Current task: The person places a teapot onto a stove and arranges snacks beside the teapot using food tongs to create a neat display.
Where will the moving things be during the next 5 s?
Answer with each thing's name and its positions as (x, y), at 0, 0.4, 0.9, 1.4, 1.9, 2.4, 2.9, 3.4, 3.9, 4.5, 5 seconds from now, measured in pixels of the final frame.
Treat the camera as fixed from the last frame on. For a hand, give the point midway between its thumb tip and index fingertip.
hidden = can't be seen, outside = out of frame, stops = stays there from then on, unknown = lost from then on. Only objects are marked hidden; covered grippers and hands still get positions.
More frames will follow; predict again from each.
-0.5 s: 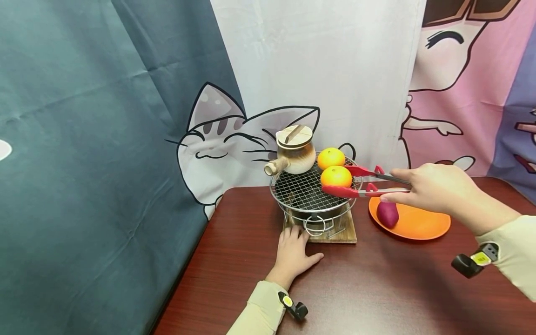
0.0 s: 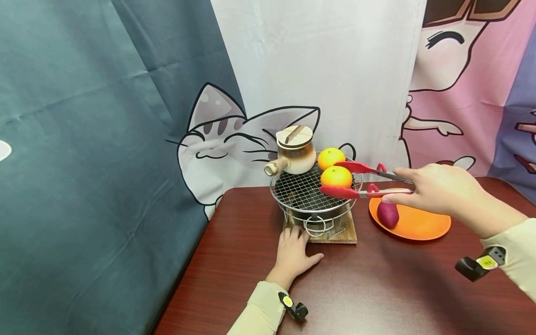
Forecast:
red-tipped metal tongs: (370, 181) (384, 173) (419, 181) (421, 209) (421, 221) (422, 223) (424, 213) (426, 191) (419, 171) (405, 162) (379, 168)
purple sweet potato: (388, 213) (388, 213) (388, 213) (388, 213) (393, 213) (393, 213) (392, 203) (391, 180) (380, 160) (363, 151) (336, 160)
right hand: (389, 185) (407, 181) (446, 189) (449, 217) (446, 230) (444, 232) (447, 221) (447, 195) (442, 177) (425, 167) (399, 175)

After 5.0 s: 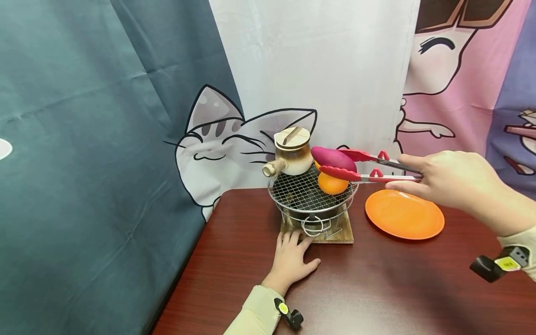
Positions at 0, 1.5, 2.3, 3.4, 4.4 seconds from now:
red-tipped metal tongs: (374, 168) (329, 186) (329, 187) (330, 187) hidden
purple sweet potato: (333, 160) (300, 187) (300, 191) stops
right hand: (394, 175) (346, 186) stops

